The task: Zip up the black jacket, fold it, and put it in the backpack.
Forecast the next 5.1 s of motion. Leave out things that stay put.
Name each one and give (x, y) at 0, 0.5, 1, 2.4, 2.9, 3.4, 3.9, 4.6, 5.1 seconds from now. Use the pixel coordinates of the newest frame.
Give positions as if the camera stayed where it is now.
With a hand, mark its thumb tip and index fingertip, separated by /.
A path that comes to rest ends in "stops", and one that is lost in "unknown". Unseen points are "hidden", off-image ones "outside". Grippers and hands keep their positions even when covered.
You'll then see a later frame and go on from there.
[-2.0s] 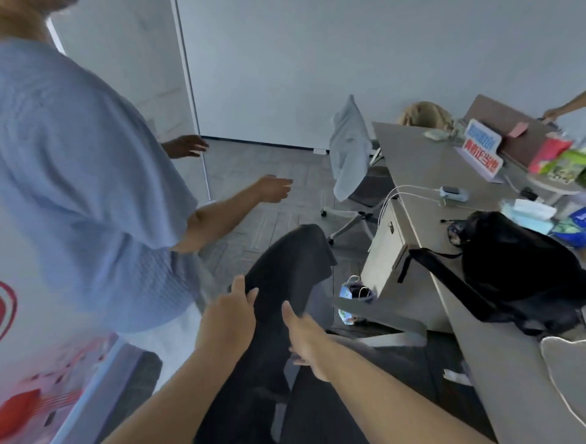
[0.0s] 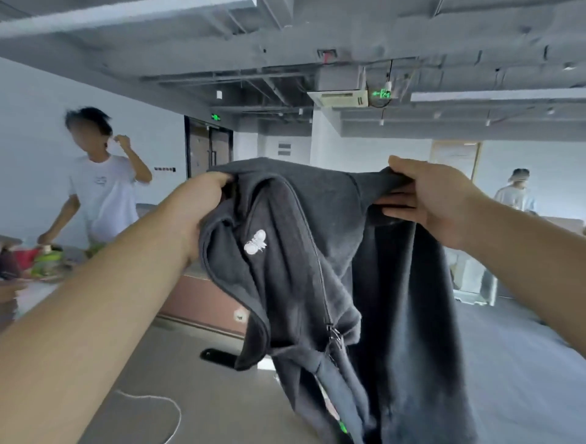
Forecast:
black zip-up jacket: (343, 288) (251, 313) (255, 359) (216, 424) outside outside outside outside outside
right hand: (384, 161)/(379, 172) (270, 310)/(280, 310) (314, 228)/(298, 225) outside (317, 349)/(312, 344) (318, 349)/(331, 340) (348, 369)/(328, 377) (382, 317)/(379, 322) (305, 379)/(285, 406)

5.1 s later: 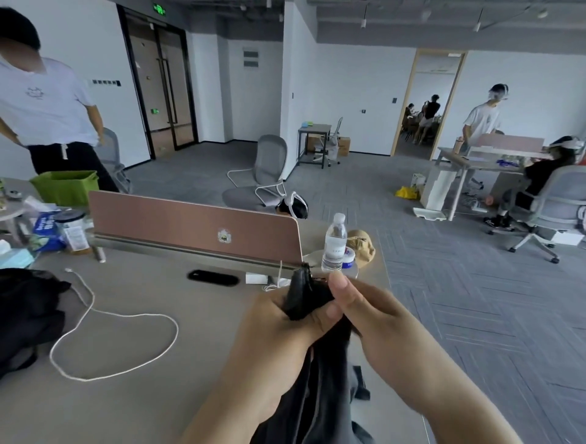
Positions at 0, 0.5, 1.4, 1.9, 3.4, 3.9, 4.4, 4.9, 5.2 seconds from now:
black zip-up jacket: (320, 385) (334, 396) (341, 442) outside outside outside outside outside outside
left hand: (346, 300)/(350, 313) (318, 286)/(321, 331) (348, 333)/(334, 361) (343, 342)/(341, 378) (352, 374)/(366, 387) (328, 375)/(354, 352) (324, 366)/(349, 353) (328, 352)/(336, 382) (346, 347)/(352, 359)
right hand: (326, 272)/(299, 302) (363, 296)/(351, 302) (334, 347)/(348, 360) (352, 367)/(358, 381) (370, 378)/(361, 371) (345, 370)/(338, 395) (340, 357)/(332, 378) (340, 349)/(331, 367) (340, 333)/(339, 345)

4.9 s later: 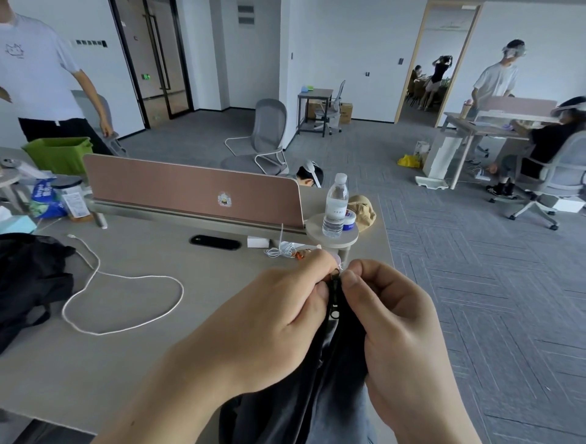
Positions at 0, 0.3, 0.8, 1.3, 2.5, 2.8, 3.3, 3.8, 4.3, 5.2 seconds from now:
black zip-up jacket: (316, 389) (319, 379) (303, 369) (307, 348) (329, 322) (326, 326) (338, 323) (331, 337) (321, 362) (315, 348)
left hand: (330, 280)/(338, 303) (348, 277)/(354, 288) (343, 236)/(350, 260) (359, 202)/(326, 234) (359, 226)/(369, 233) (354, 236)/(369, 241) (351, 240)/(358, 253) (372, 265)/(354, 256) (336, 272)/(340, 289) (282, 206)/(252, 249)
right hand: (343, 278)/(333, 294) (342, 267)/(341, 277) (337, 252)/(344, 302) (346, 222)/(368, 260) (363, 231)/(371, 261) (371, 245)/(377, 273) (362, 223)/(368, 254) (353, 240)/(366, 269) (361, 259)/(368, 289) (365, 315)/(386, 333)

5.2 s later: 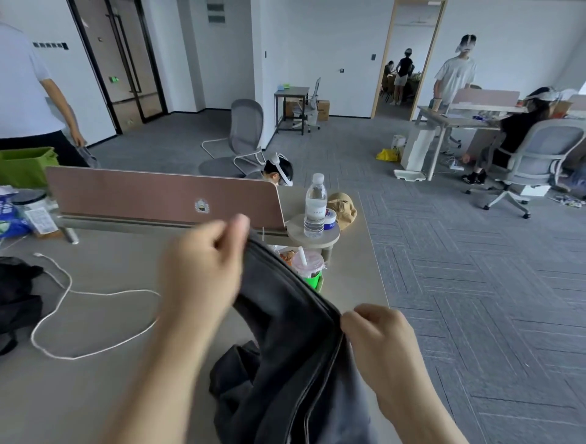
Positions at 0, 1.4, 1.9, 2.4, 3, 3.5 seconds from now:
black zip-up jacket: (293, 362) (304, 353) (261, 355) (230, 317) (263, 258) (236, 233)
left hand: (251, 217)/(222, 264) (272, 267)/(279, 254) (243, 258)/(253, 251) (188, 179)/(201, 182) (228, 108)/(242, 157) outside/(214, 20)
right hand: (344, 321)/(366, 338) (349, 273)/(370, 282) (309, 307)/(310, 312) (261, 264)/(267, 271) (237, 1)/(222, 32) (243, 228)/(269, 225)

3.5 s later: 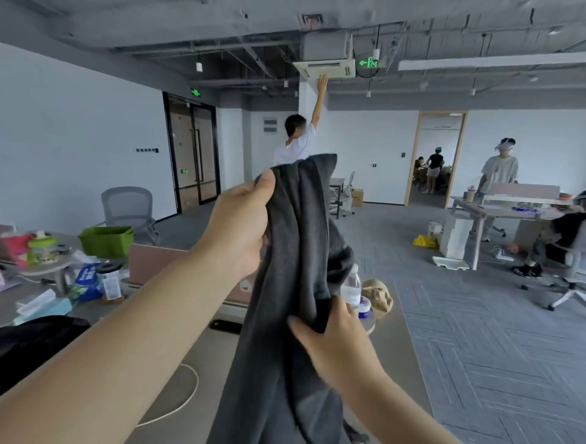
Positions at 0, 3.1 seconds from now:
black zip-up jacket: (288, 320) (197, 244)
left hand: (275, 171)/(290, 189) (166, 404)/(171, 398)
right hand: (292, 316)/(311, 314) (244, 182)/(237, 184)

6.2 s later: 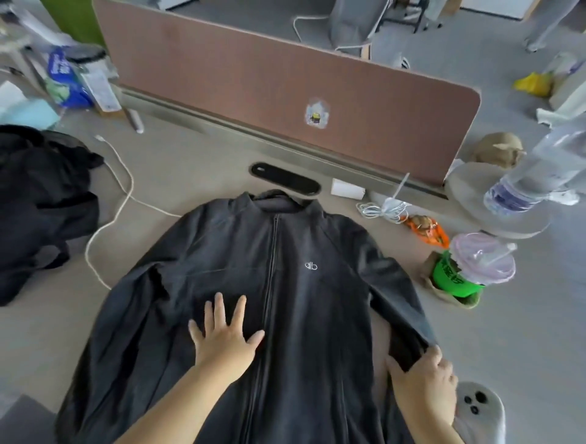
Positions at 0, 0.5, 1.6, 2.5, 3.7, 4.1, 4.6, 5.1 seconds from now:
black zip-up jacket: (266, 330) (248, 324) (269, 303) (268, 301) (270, 304) (272, 304) (276, 312) (276, 312)
left hand: (259, 325)/(238, 292) (238, 270)/(281, 281) (196, 265)/(212, 258) (197, 243)/(185, 235) (187, 275)/(186, 260) (213, 246)/(225, 245) (254, 260)/(244, 240) (171, 323)/(169, 301)
right hand: (389, 369)/(421, 359) (352, 244)/(352, 251) (338, 318)/(337, 296) (366, 307)/(359, 283) (370, 290)/(364, 282) (384, 237)/(379, 241) (349, 346)/(356, 314) (242, 344)/(240, 313)

